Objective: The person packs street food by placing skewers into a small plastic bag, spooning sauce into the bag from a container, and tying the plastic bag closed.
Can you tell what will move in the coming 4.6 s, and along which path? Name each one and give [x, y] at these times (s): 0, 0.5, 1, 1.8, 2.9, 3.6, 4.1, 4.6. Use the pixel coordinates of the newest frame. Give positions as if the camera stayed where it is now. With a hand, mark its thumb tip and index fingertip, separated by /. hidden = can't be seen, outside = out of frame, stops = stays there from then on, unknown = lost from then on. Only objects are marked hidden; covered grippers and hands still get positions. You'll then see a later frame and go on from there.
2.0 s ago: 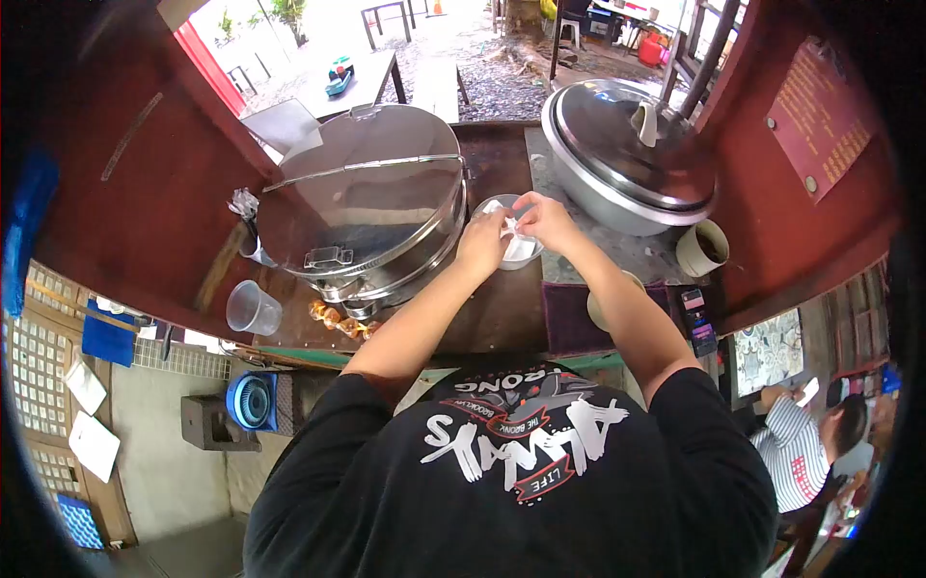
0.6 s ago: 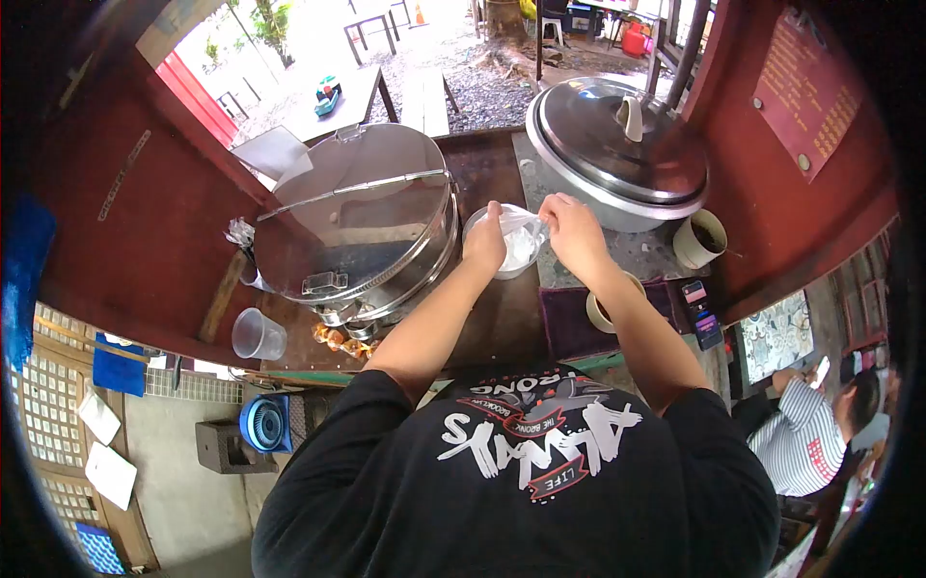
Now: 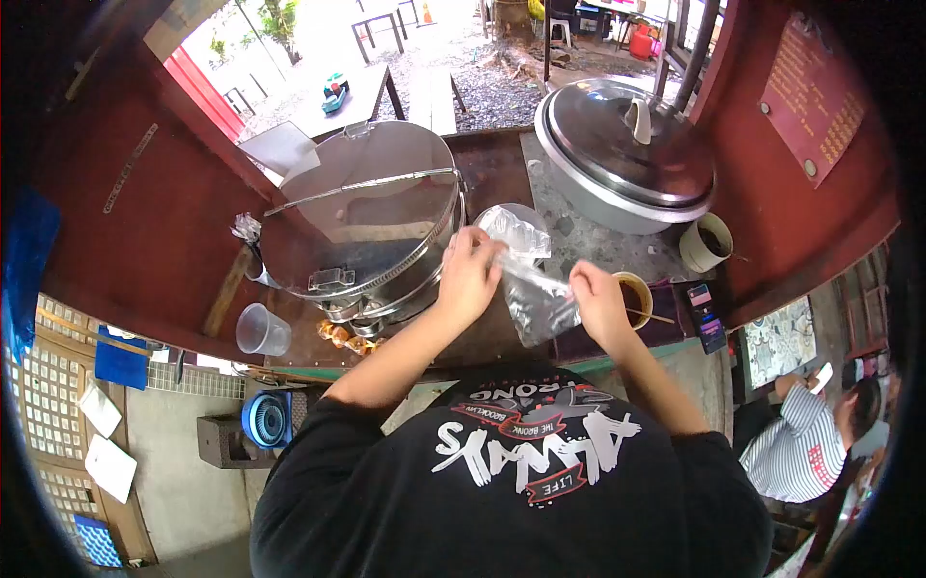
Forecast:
small clear plastic bag: [537, 296] [498, 342] [472, 340] [451, 372] [548, 361] [527, 343] [520, 344] [526, 328]
left hand: [497, 264]/[499, 246] [480, 329]/[484, 319] [450, 325]/[459, 325] [456, 357]/[458, 367] [520, 344]/[531, 354] [479, 336]/[481, 315] [504, 345]/[505, 323] [481, 332]/[488, 310]
right hand: [569, 283]/[571, 282] [502, 329]/[504, 328] [496, 330]/[498, 350] [444, 375]/[469, 375] [566, 368]/[561, 346] [566, 320]/[560, 316] [536, 341]/[554, 331] [554, 321]/[543, 311]

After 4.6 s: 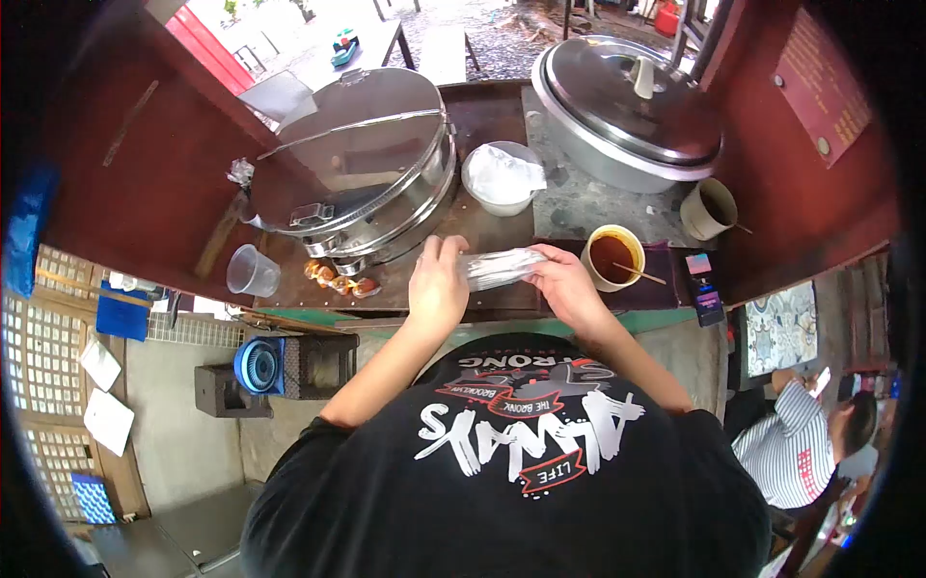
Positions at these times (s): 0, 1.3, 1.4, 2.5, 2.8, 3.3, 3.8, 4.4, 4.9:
small clear plastic bag: [501, 269] [504, 277] [511, 280] [508, 290] [513, 284] [513, 281] [519, 288] [509, 261] [532, 272]
left hand: [453, 270]/[461, 247] [479, 301]/[481, 279] [482, 296]/[489, 277] [510, 277]/[512, 270] [519, 267]/[523, 258] [522, 270]/[526, 256] [529, 280]/[534, 268] [511, 246]/[519, 235] [532, 259]/[543, 250]
right hand: [532, 265]/[520, 253] [526, 265]/[521, 251] [524, 265]/[525, 248] [513, 300]/[510, 257] [514, 301]/[512, 254] [516, 304]/[522, 280] [532, 259]/[527, 255] [524, 310]/[526, 303] [584, 295]/[578, 286]

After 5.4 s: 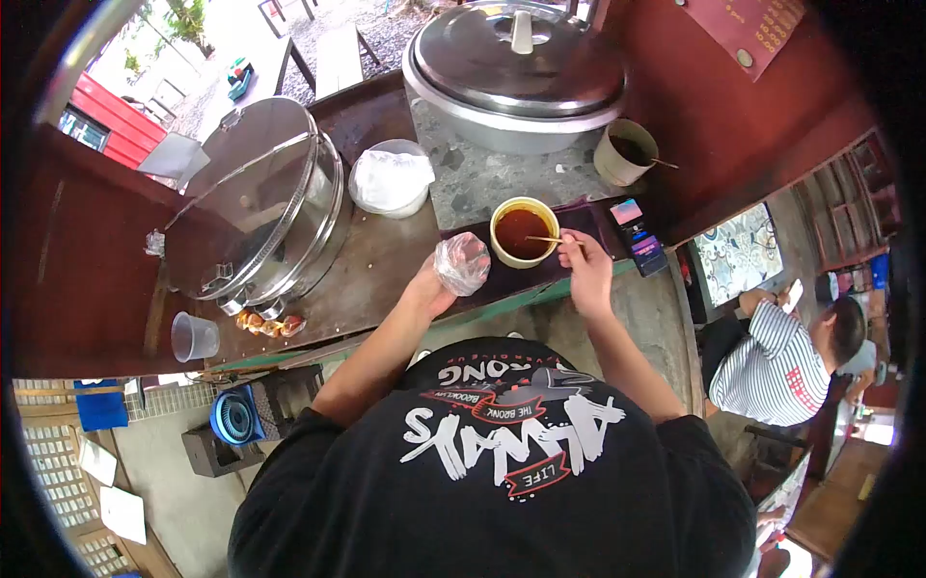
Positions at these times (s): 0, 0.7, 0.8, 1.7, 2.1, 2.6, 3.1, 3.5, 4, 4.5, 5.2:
gold long-handled spoon: [550, 240] hidden hidden [543, 228] [541, 242] [537, 250] [540, 243] [542, 240] [545, 240] [544, 237] [497, 265]
right hand: [568, 237]/[561, 235] [539, 252]/[540, 243] [541, 253]/[539, 243] [555, 243]/[557, 238] [556, 253]/[554, 250] [567, 246]/[555, 252] [584, 242]/[569, 246] [589, 243]/[575, 244] [592, 244]/[578, 245] [591, 239]/[576, 240] [515, 285]/[512, 279]

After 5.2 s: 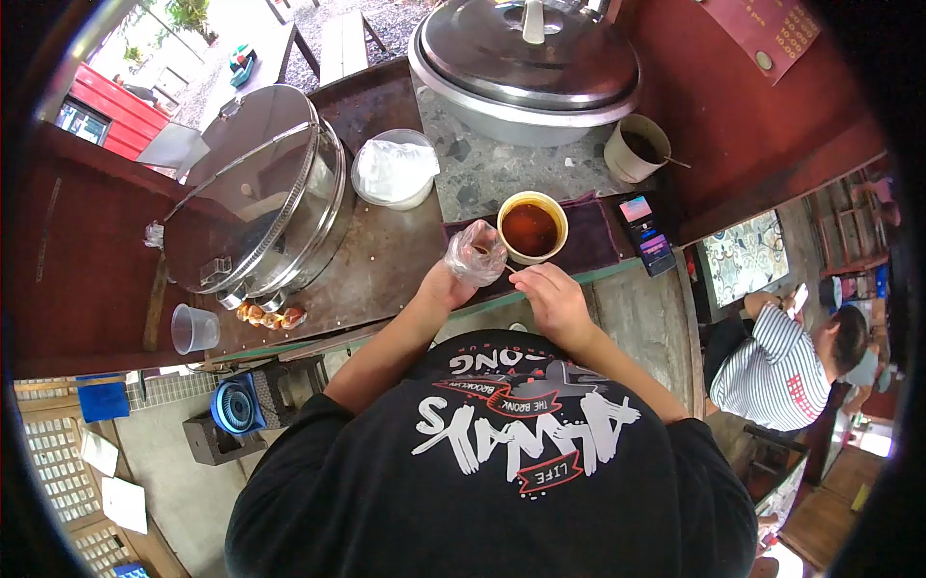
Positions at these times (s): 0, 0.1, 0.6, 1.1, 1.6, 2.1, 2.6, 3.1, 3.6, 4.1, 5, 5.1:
gold long-handled spoon: [503, 264] [507, 261] [528, 243] [537, 227] [532, 244] [550, 237] [554, 236] [504, 254] [527, 244] [546, 235] stops
right hand: [521, 285]/[518, 278] [527, 281]/[525, 273] [582, 245]/[565, 244] [557, 244]/[553, 238] [556, 256]/[550, 254] [598, 245]/[582, 245] [602, 244]/[588, 242] [535, 274]/[530, 270] [578, 247]/[561, 247] [588, 242]/[572, 242] [600, 243]/[585, 242] [598, 242]/[583, 241]

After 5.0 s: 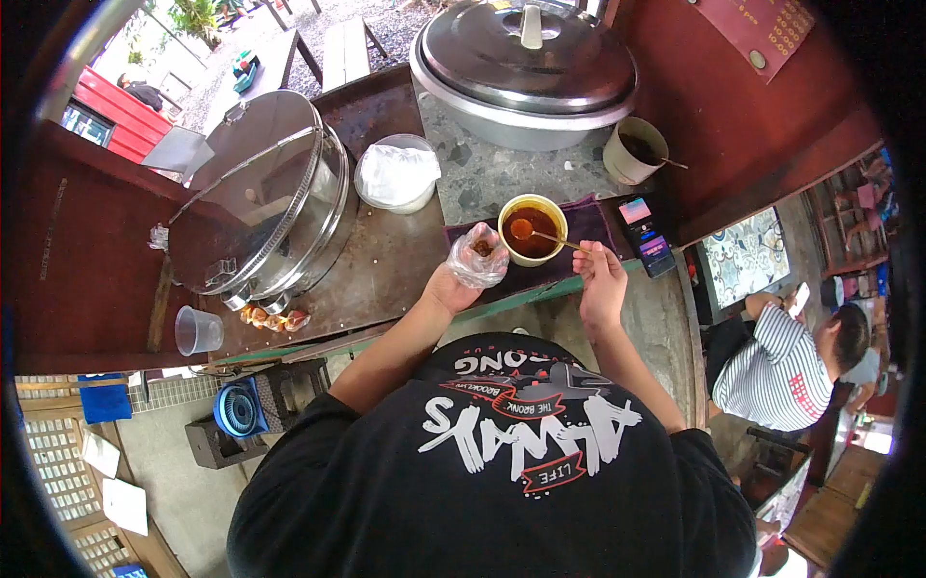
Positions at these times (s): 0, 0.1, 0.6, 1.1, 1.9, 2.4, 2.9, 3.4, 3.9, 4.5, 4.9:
gold long-handled spoon: [550, 237] [549, 238] [517, 248] [519, 242] [540, 241] [549, 239] [521, 244] [523, 239] [539, 238] [548, 241] [539, 236]
right hand: [599, 244]/[584, 243] [598, 243]/[582, 242] [565, 256]/[549, 255] [578, 244]/[561, 243] [584, 244]/[568, 246] [596, 244]/[580, 245] [571, 247]/[552, 248] [584, 241]/[567, 242] [585, 241]/[570, 243] [598, 245]/[583, 245] [594, 241]/[576, 241]

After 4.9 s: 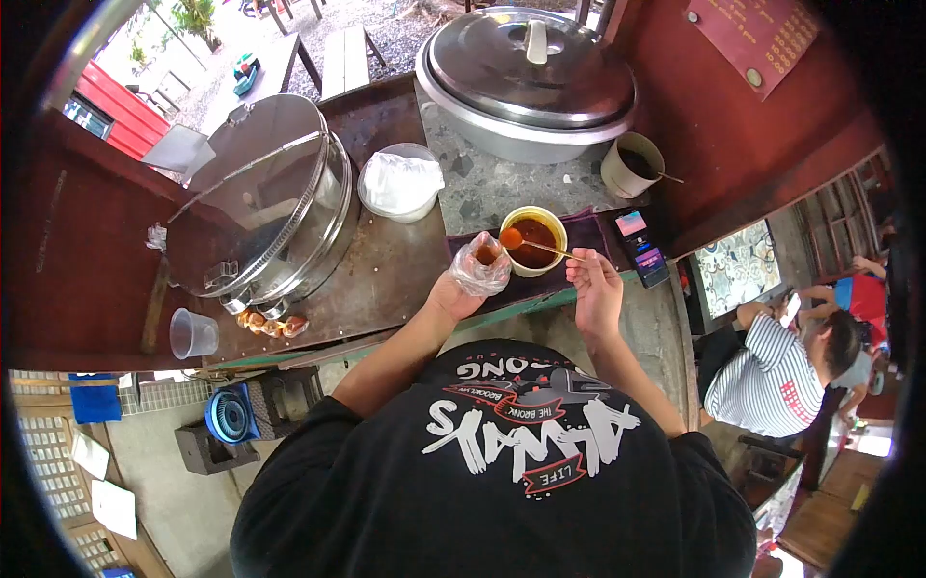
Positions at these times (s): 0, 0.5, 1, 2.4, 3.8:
small clear plastic bag: [480, 266] [480, 267] [480, 264] [423, 289] [389, 262]
gold long-handled spoon: [544, 247] [517, 255] [550, 241] [551, 274] [551, 274]
left hand: [467, 253]/[486, 235] [465, 252]/[486, 238] [466, 250]/[485, 236] [433, 304]/[406, 236] [431, 293]/[423, 257]
right hand: [594, 252]/[576, 252] [565, 265]/[550, 264] [596, 247]/[581, 245] [434, 247]/[431, 250] [417, 299]/[425, 304]

